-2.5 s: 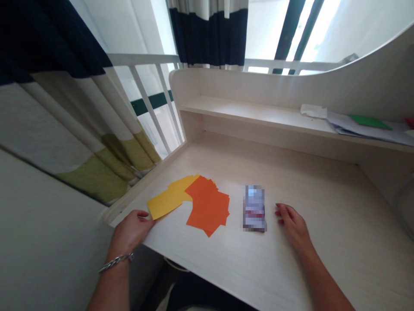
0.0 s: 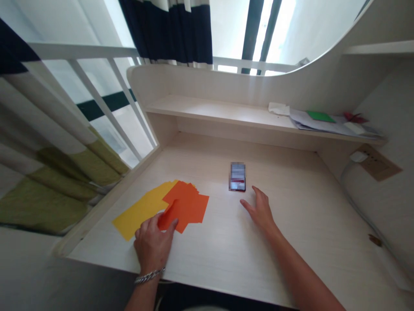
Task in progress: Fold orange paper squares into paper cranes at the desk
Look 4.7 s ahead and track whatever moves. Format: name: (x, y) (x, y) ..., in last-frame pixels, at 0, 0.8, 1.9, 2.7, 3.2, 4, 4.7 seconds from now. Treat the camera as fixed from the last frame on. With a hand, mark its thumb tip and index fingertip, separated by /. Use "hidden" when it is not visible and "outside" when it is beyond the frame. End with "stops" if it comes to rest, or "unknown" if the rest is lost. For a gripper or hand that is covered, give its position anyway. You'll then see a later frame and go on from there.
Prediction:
orange paper square: (169, 215) (240, 221) (241, 217) (242, 223) (241, 209) (247, 208) (245, 209)
left hand: (173, 220)/(165, 215) (225, 218)/(225, 218) (230, 210)/(229, 200) (233, 217)/(231, 202) (233, 205)/(231, 201) (236, 204)/(238, 201) (238, 208)/(237, 202)
right hand: (244, 201)/(253, 187) (244, 212)/(242, 207) (248, 237)/(245, 213) (248, 215)/(248, 203) (251, 219)/(252, 197) (249, 206)/(250, 203) (249, 208)/(247, 205)

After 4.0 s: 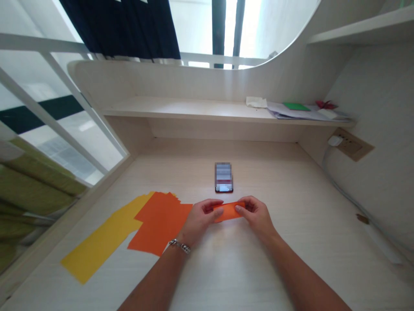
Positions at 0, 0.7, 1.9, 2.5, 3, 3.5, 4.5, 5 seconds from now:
orange paper square: (228, 212) (229, 215) (229, 215) (230, 219) (230, 225) (230, 225) (231, 223) (233, 225)
left hand: (222, 209)/(224, 204) (224, 212)/(224, 205) (223, 212)/(224, 206) (227, 216)/(230, 220) (230, 215)/(233, 219) (230, 216)/(233, 220) (231, 211)/(233, 214) (233, 213)/(235, 216)

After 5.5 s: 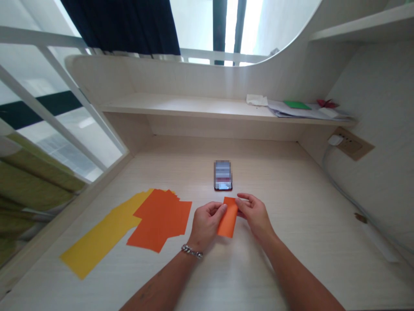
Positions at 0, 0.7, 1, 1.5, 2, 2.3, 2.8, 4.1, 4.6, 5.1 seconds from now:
orange paper square: (228, 218) (226, 211) (229, 208) (236, 202) (236, 202) (234, 199) (235, 199) (225, 219) (224, 220) (229, 225)
right hand: (237, 201)/(236, 199) (229, 207)/(230, 211) (231, 205)/(232, 208) (239, 200)/(238, 203) (239, 200)/(237, 203) (235, 203)/(235, 207) (236, 203)/(236, 208) (229, 213)/(230, 217) stops

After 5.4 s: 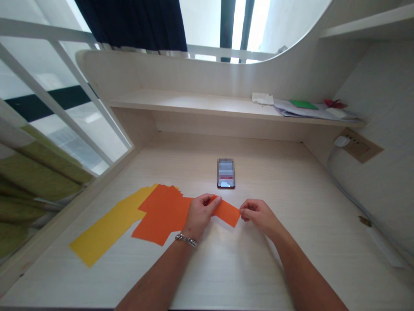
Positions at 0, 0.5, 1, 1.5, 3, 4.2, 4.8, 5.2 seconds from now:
orange paper square: (226, 212) (230, 213) (240, 223) (231, 208) (224, 225) (224, 224) (223, 219) (225, 220)
left hand: (222, 200)/(222, 202) (226, 203)/(227, 204) (218, 218)/(223, 222) (228, 209)/(229, 213) (227, 215)/(233, 213) (229, 214)/(231, 211) (226, 210)/(229, 206) (230, 208)/(232, 209)
right hand: (241, 213)/(240, 215) (236, 209)/(234, 210) (242, 214)/(242, 217) (240, 207)/(238, 205) (233, 214)/(230, 213) (233, 217)/(230, 212) (234, 213)/(234, 205) (235, 207)/(238, 196)

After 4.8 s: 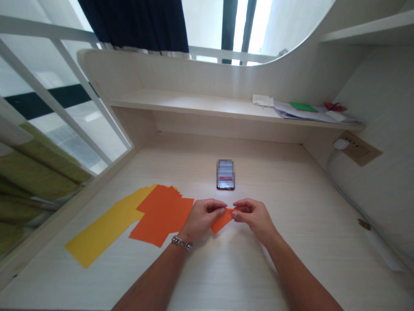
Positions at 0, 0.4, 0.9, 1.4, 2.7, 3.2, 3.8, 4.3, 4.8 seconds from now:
orange paper square: (223, 220) (225, 222) (226, 223) (227, 224) (224, 228) (225, 227) (225, 228) (226, 226) (228, 222)
left hand: (226, 211)/(228, 207) (230, 210)/(232, 211) (232, 210)/(234, 210) (232, 211)/(235, 212) (232, 214)/(232, 218) (232, 212)/(233, 215) (233, 213)/(234, 217) (234, 216)/(236, 214) (233, 220)/(234, 207)
right hand: (233, 215)/(233, 207) (235, 208)/(238, 197) (236, 207)/(238, 197) (236, 207)/(238, 198) (238, 210)/(241, 200) (237, 210)/(239, 201) (237, 209)/(241, 204) stops

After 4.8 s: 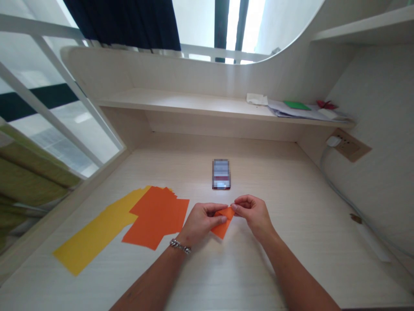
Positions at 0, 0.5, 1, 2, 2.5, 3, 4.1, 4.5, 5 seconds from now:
left hand: (227, 219)/(229, 207) (227, 220)/(228, 207) (225, 209)/(227, 215) (222, 207)/(223, 212) (223, 211)/(224, 216) (218, 211)/(220, 216) (219, 209)/(220, 215) (217, 208)/(220, 199) (223, 217)/(226, 212)
right hand: (233, 207)/(235, 204) (232, 208)/(235, 205) (230, 209)/(232, 205) (230, 207)/(235, 205) (227, 213)/(228, 212) (233, 216)/(234, 221) (230, 211)/(228, 215) (233, 209)/(233, 213) (232, 206)/(230, 206)

